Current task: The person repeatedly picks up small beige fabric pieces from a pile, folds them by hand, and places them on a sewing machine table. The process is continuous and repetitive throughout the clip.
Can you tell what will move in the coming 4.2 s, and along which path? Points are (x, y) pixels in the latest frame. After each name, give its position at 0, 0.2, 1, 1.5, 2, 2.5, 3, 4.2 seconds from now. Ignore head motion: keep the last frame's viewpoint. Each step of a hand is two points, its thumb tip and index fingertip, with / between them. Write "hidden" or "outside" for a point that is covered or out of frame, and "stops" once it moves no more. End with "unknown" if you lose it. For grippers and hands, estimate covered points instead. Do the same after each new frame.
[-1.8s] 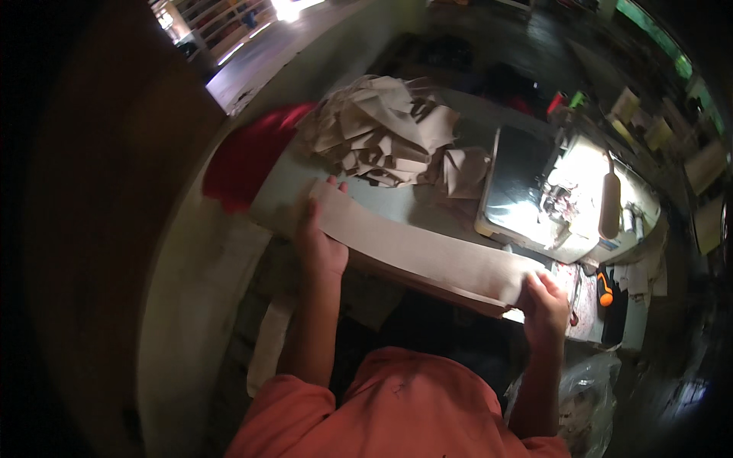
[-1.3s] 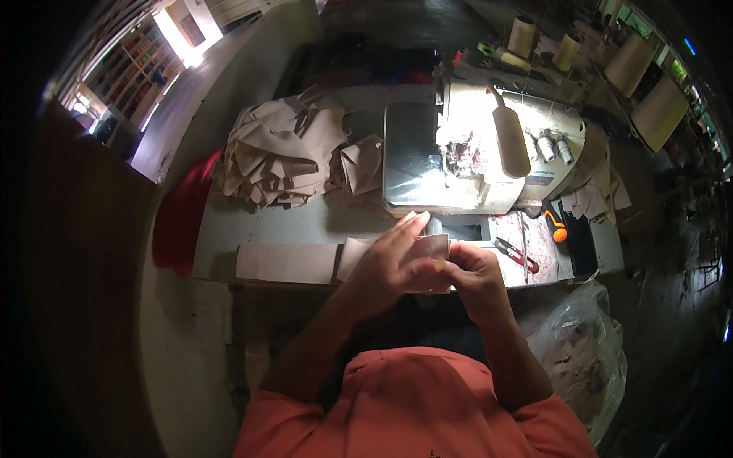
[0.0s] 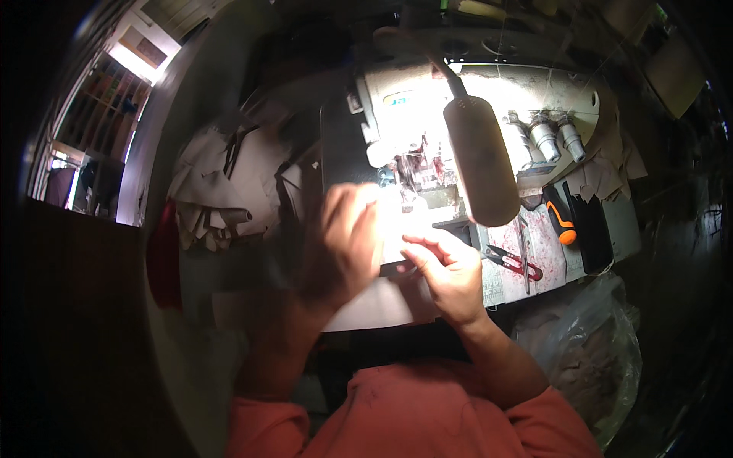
beige fabric strip: (384, 235) (365, 197) (306, 195) (306, 195) (306, 195) (306, 195) (306, 195) hidden
beige fabric strip: (349, 309) (349, 309) (317, 308) (321, 319) (323, 321) (374, 319) (391, 247) (320, 165)
left hand: (380, 220)/(385, 205) (373, 216)/(379, 196) (420, 280)/(414, 274) (265, 323)/(287, 295) (413, 334)/(378, 279) (384, 291)/(379, 285) (394, 236)/(393, 225) (424, 284)/(408, 271)
right hand: (411, 249)/(406, 235) (421, 249)/(413, 235) (473, 294)/(467, 281) (421, 299)/(419, 298) (398, 301)/(384, 302) (402, 325)/(396, 317) (417, 264)/(417, 254) (478, 283)/(469, 274)

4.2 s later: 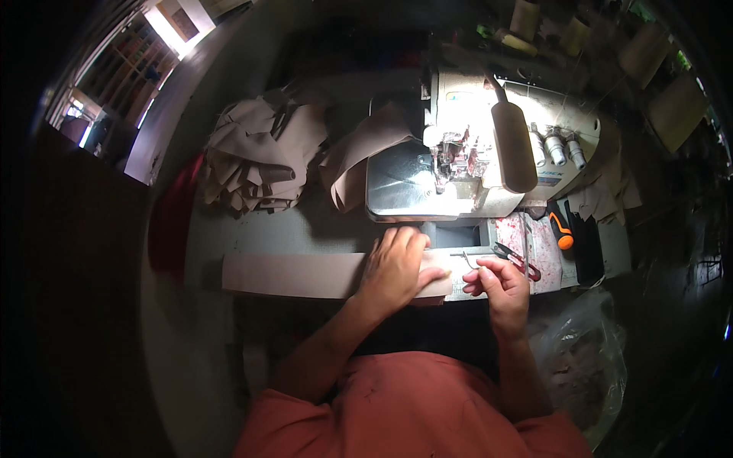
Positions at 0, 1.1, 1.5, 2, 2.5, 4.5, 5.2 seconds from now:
beige fabric strip: (332, 275) (328, 276) (327, 276) (332, 278) (326, 278) (414, 224) (395, 175)
left hand: (438, 264)/(426, 250) (421, 254)/(423, 251) (424, 257)/(423, 253) (434, 262)/(434, 256) (427, 260)/(424, 255) (415, 212)/(419, 204) (405, 181)/(411, 167)
right hand: (485, 270)/(477, 262) (449, 265)/(455, 277) (453, 253)/(450, 252) (453, 252)/(452, 261) (450, 252)/(453, 252) (431, 244)/(429, 236) (447, 231)/(438, 219)

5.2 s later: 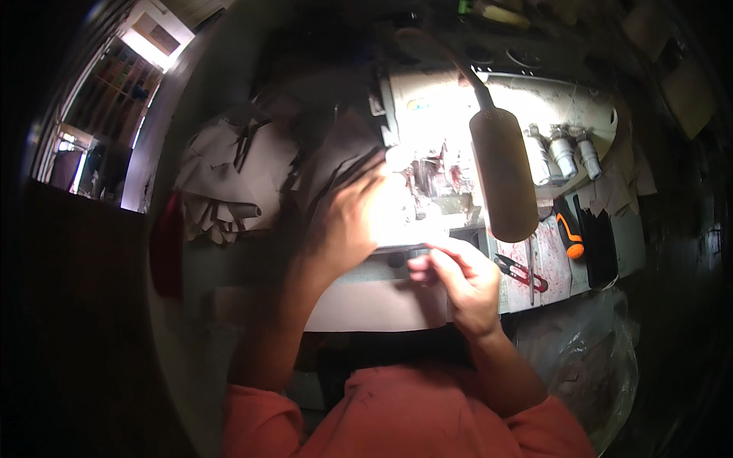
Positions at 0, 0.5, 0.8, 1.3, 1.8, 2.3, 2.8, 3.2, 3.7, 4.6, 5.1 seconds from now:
beige fabric strip: (338, 149) (338, 149) (320, 139) (329, 126) hidden hidden hidden hidden hidden hidden hidden
beige fabric strip: (372, 195) (302, 194) (298, 189) (318, 169) (328, 199) (317, 189) stops
beige fabric strip: (344, 307) (344, 307) (344, 307) (344, 307) (344, 307) (328, 298) (329, 309) (313, 299) (398, 308) (393, 283) (397, 240)
left hand: (384, 200)/(391, 182) (358, 224)/(363, 203) (374, 141)/(369, 117) (398, 143)/(402, 108) (348, 138)/(331, 115) (434, 279)/(421, 266) (423, 388)/(427, 367) (204, 296)/(210, 266) (420, 334)/(413, 267) (396, 270)/(380, 267) (393, 230)/(400, 217)
right hand: (437, 256)/(427, 241) (488, 291)/(480, 280) (436, 278)/(426, 265) (391, 212)/(376, 178) (477, 287)/(472, 272) (482, 319)/(476, 305) (424, 306)/(428, 303) (448, 278)/(438, 270) (425, 329)/(414, 314) (412, 310)/(405, 281) (420, 269)/(414, 256)

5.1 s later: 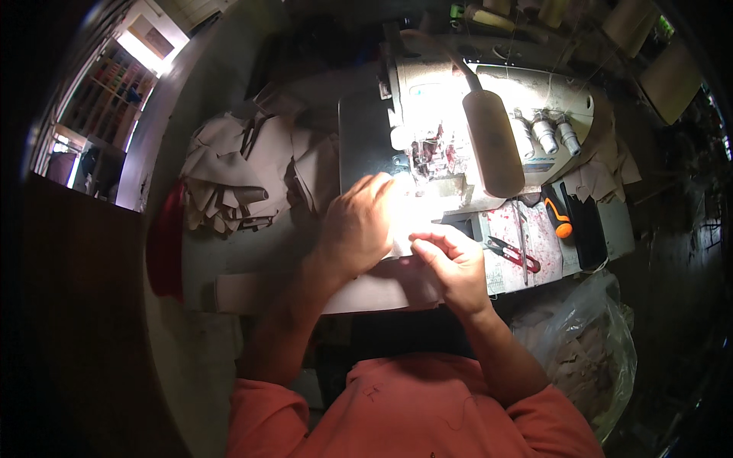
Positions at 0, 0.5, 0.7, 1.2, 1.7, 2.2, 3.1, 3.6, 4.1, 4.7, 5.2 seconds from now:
beige fabric strip: (395, 223) (384, 183) (345, 155) (318, 174) (318, 174) (318, 174) (318, 174) (318, 174) (318, 174) hidden hidden
beige fabric strip: (349, 293) (349, 293) (349, 293) (321, 289) (310, 297) (305, 295) (379, 289) (396, 230) (395, 217) (339, 171) (318, 161)
beige fabric strip: hidden hidden hidden hidden hidden hidden (349, 292) (349, 292) (349, 292) (349, 292) (323, 288)
left hand: (393, 211)/(399, 199) (390, 200)/(397, 181) (366, 171)/(369, 159) (425, 263)/(407, 255) (402, 295)/(395, 278) (200, 287)/(210, 255) (386, 266)/(382, 260) (403, 219)/(406, 208) (393, 206)/(399, 196) (366, 140)/(366, 125) (426, 259)/(422, 255)
right hand: (418, 247)/(412, 236) (420, 234)/(412, 224) (441, 341)/(421, 317) (468, 413)/(450, 404) (420, 275)/(434, 272) (427, 256)/(418, 259) (407, 301)/(401, 291) (420, 250)/(419, 233) (418, 229)/(409, 214) (480, 272)/(468, 263) (472, 277)/(467, 264)

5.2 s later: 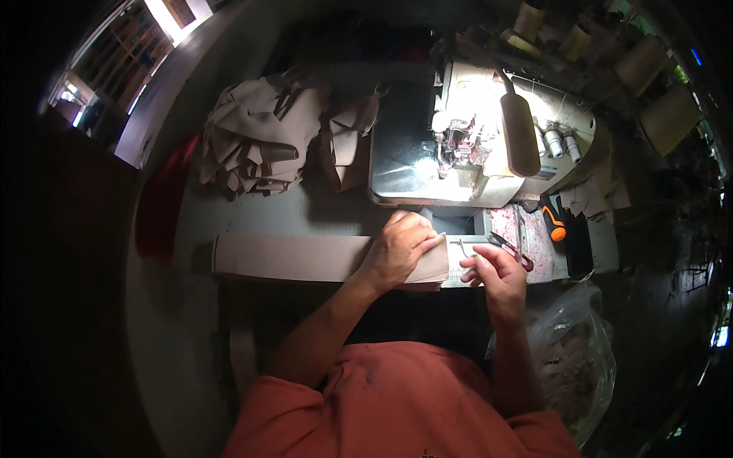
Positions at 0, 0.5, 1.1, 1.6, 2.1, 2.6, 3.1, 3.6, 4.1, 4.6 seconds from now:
beige fabric strip: (332, 258) (332, 252) (361, 257) (398, 261) (405, 222) (417, 195) (396, 165) (359, 122) stops
beige fabric strip: hidden hidden (358, 263) (358, 263) (358, 263) (358, 263) (358, 263) (358, 263) (332, 258) (331, 256)
left hand: (435, 241)/(432, 238) (252, 243)/(274, 217) (426, 293)/(410, 225) (414, 230)/(407, 231) (434, 184)/(423, 176) (418, 183)/(424, 172) (409, 174)/(421, 156) (421, 240)/(415, 227) (436, 245)/(435, 240) (425, 240)/(426, 238)
right hand: (476, 262)/(472, 251) (462, 251)/(460, 253) (421, 256)/(413, 250) (422, 273)/(420, 262) (436, 223)/(431, 225) (440, 212)/(435, 199) (443, 216)/(435, 205) (490, 259)/(482, 251) (479, 260)/(476, 248) (454, 238)/(450, 246)

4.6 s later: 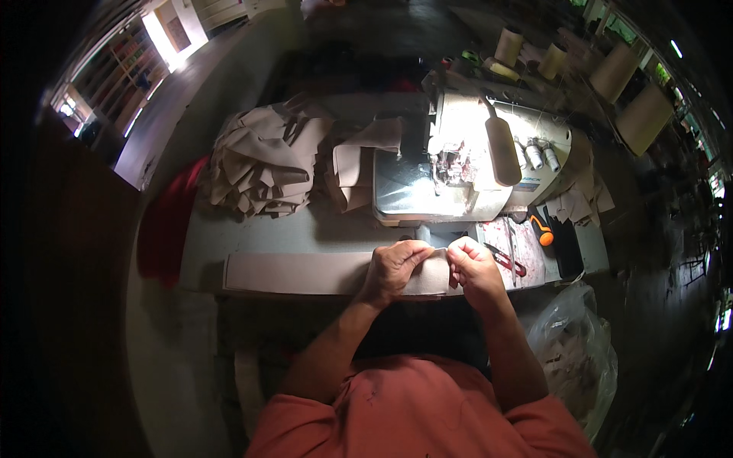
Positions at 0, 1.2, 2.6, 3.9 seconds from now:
beige fabric strip: (338, 273) (335, 273) (416, 216) (351, 164)
beige fabric strip: hidden (256, 279) (256, 279) (335, 273)
left hand: (425, 253)/(426, 251) (372, 270)/(352, 232) (422, 205)/(424, 196) (434, 260)/(424, 254)
right hand: (452, 250)/(448, 257) (401, 243)/(392, 255) (434, 238)/(433, 225) (477, 276)/(468, 268)

